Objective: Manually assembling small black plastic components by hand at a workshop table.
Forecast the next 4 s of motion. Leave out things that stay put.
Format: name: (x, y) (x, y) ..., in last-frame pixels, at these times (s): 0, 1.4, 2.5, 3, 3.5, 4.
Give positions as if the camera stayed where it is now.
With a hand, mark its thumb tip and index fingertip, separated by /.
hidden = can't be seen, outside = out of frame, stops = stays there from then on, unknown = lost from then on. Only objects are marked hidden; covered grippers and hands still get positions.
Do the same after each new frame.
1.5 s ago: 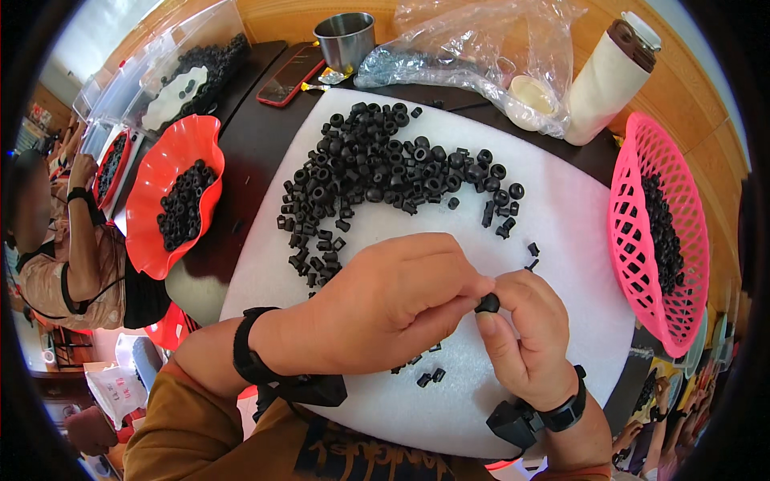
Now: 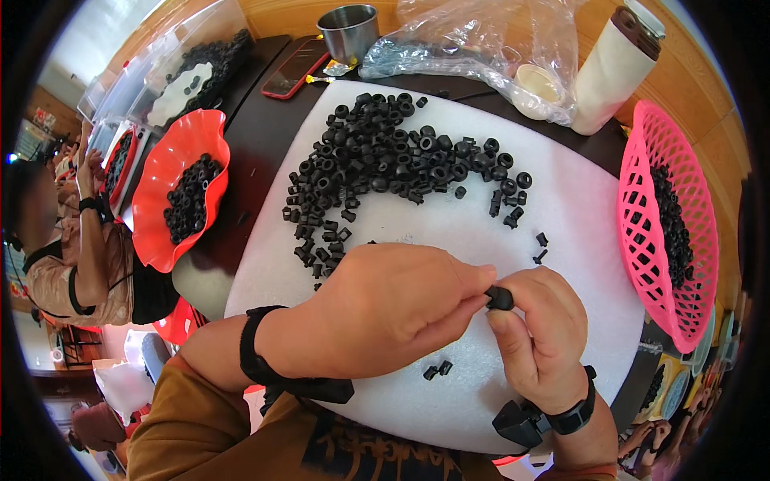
black round plastic cap: (500, 298) (494, 296) hidden (481, 313) (488, 296) (493, 280)
left hand: (464, 297)/(494, 272) (474, 299)/(505, 266) (468, 311)/(452, 300) (467, 317)/(444, 302) (467, 322)/(443, 317) (482, 299)/(457, 273)
right hand: (483, 313)/(493, 292) (495, 306)/(475, 290) (488, 309)/(471, 300) (494, 302)/(463, 314) (504, 317)/(475, 330) (506, 268)/(474, 280)

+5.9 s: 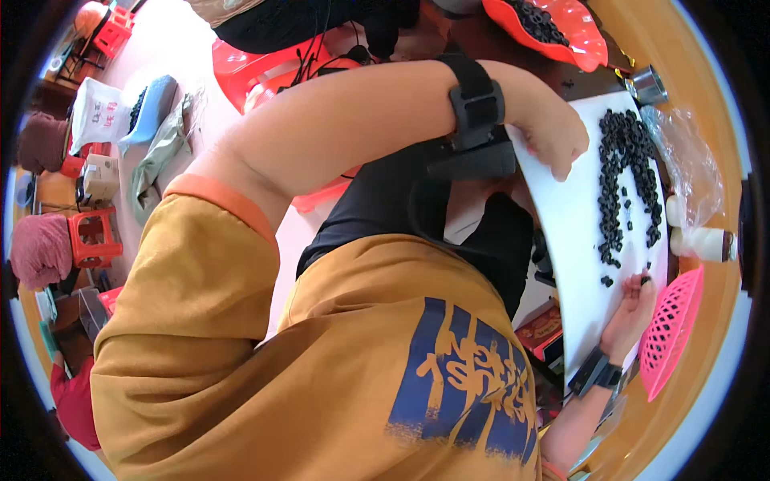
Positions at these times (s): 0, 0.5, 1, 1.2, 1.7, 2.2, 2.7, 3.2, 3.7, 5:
black round plastic cap: (645, 279) (637, 292) (634, 305) (639, 304) (637, 304) (637, 304) (631, 310) (623, 328) hidden hidden
left hand: (555, 174)/(550, 162) (556, 177)/(553, 168) (564, 170)/(559, 164) (567, 162)/(561, 157) (569, 165)/(561, 156) (571, 160)/(562, 151) (552, 153)/(546, 150) (602, 321)/(634, 302) (577, 322)/(613, 312) (631, 218)/(635, 219)
right hand: (649, 286)/(643, 273) (640, 298)/(636, 287) (636, 311)/(635, 300) (640, 310)/(638, 297) (639, 311)/(638, 298) (636, 309)/(637, 297) (633, 316)/(632, 302) (633, 337)/(614, 314) (607, 331)/(593, 318) (637, 278)/(629, 270)

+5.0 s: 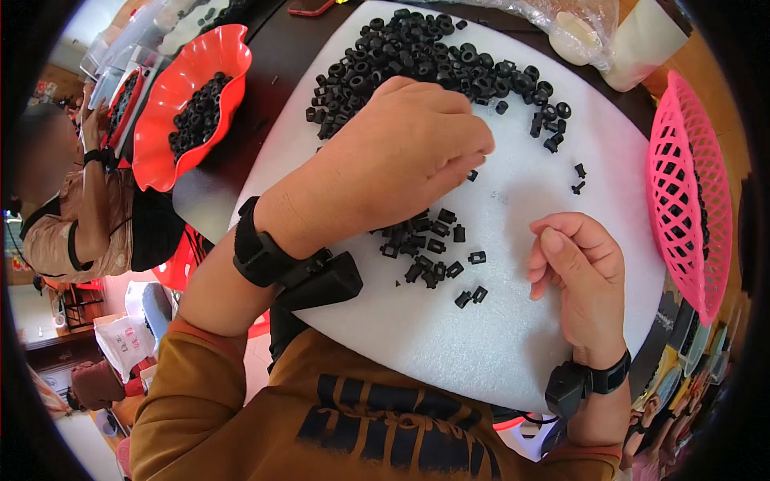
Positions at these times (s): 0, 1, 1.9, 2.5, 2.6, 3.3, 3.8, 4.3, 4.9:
black round plastic cap: hidden hidden hidden hidden hidden (557, 253) (529, 274) (533, 277) (556, 244)
small black plastic insert: hidden hidden (280, 188) (280, 188) (280, 188) (299, 184) hidden hidden hidden
left hand: (463, 163)/(472, 155) (329, 95)/(323, 93) (367, 74)/(358, 60) (535, 290)/(538, 268) (528, 300)/(536, 277) (300, 197)/(299, 178) (439, 233)/(445, 211) (488, 197)/(494, 188) (507, 193)/(523, 176)
right hand: (552, 232)/(533, 226) (523, 292)/(524, 276) (525, 277)/(525, 265) (587, 276)/(544, 259) (582, 272)/(545, 256) (554, 268)/(552, 242) (529, 287)/(528, 260) (526, 304)/(524, 264) (569, 259)/(545, 226)

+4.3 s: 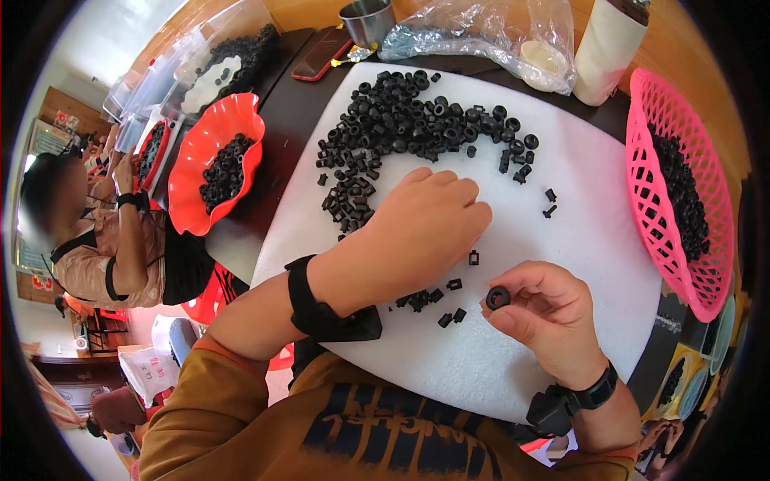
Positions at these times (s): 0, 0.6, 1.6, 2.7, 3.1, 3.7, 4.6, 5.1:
black round plastic cap: (498, 297) (518, 267) (511, 271) (547, 248) (531, 266) (512, 279) (510, 270) (506, 276)
tiny metal spring: hidden (495, 223) hidden (547, 245) (532, 262) hidden hidden hidden
left hand: (465, 232)/(469, 224) (472, 228)/(481, 212) (474, 271)/(502, 258) (455, 267)/(486, 259) (472, 272)/(496, 247) (481, 273)/(501, 251) (478, 271)/(496, 250) (467, 271)/(493, 254)
right hand: (492, 321)/(491, 287) (529, 279)/(508, 252) (534, 272)/(495, 248) (566, 252)/(534, 226) (551, 273)/(528, 246) (526, 287)/(511, 258) (514, 285)/(503, 258) (515, 290)/(503, 262)

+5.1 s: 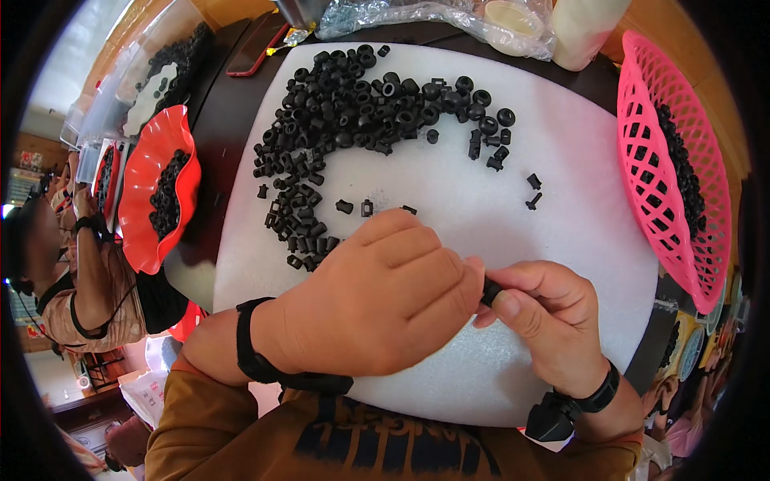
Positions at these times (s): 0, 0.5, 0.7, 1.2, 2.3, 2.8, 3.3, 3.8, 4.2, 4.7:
black round plastic cap: (490, 292) (491, 292) (490, 291) (492, 294) (490, 306) (490, 297) (485, 304) (485, 297) (490, 311) (494, 305)
left hand: (443, 287)/(472, 270) (462, 302)/(477, 270) (463, 303)/(472, 275) (467, 306)/(494, 271) (460, 307)/(482, 282) (456, 292)/(476, 277) (444, 300)/(478, 282) (437, 292)/(470, 286) (469, 304)/(485, 277) (457, 306)/(483, 276)
right hand: (502, 307)/(484, 274) (507, 301)/(487, 275) (502, 300)/(483, 277) (511, 301)/(488, 280) (508, 302)/(482, 293) (507, 292)/(480, 281) (496, 308)/(478, 287) (487, 309)/(478, 286) (506, 302)/(487, 287) (498, 334)/(492, 284)

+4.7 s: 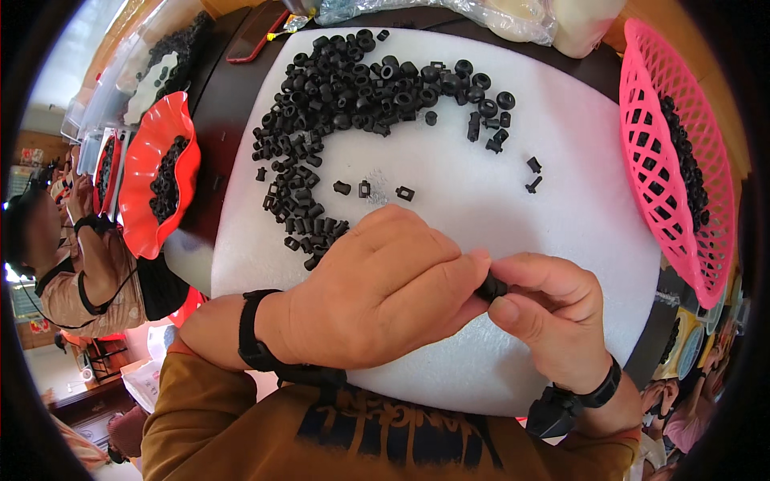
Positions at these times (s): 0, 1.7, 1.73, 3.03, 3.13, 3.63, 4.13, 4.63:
black round plastic cap: (492, 287) (500, 302) (499, 302) (503, 293) (502, 292) (498, 292) (498, 286) (503, 278)
left hand: (455, 289)/(480, 257) (455, 292)/(492, 262) (455, 292)/(493, 260) (461, 289)/(508, 257) (463, 289)/(507, 254) (461, 291)/(507, 256) (468, 288)/(493, 253) (476, 302)/(507, 252)
right hand: (496, 318)/(489, 265) (512, 318)/(491, 284) (514, 317)/(492, 284) (521, 296)/(500, 277) (520, 296)/(500, 275) (512, 296)/(490, 275) (512, 295)/(489, 268) (522, 278)/(496, 260)

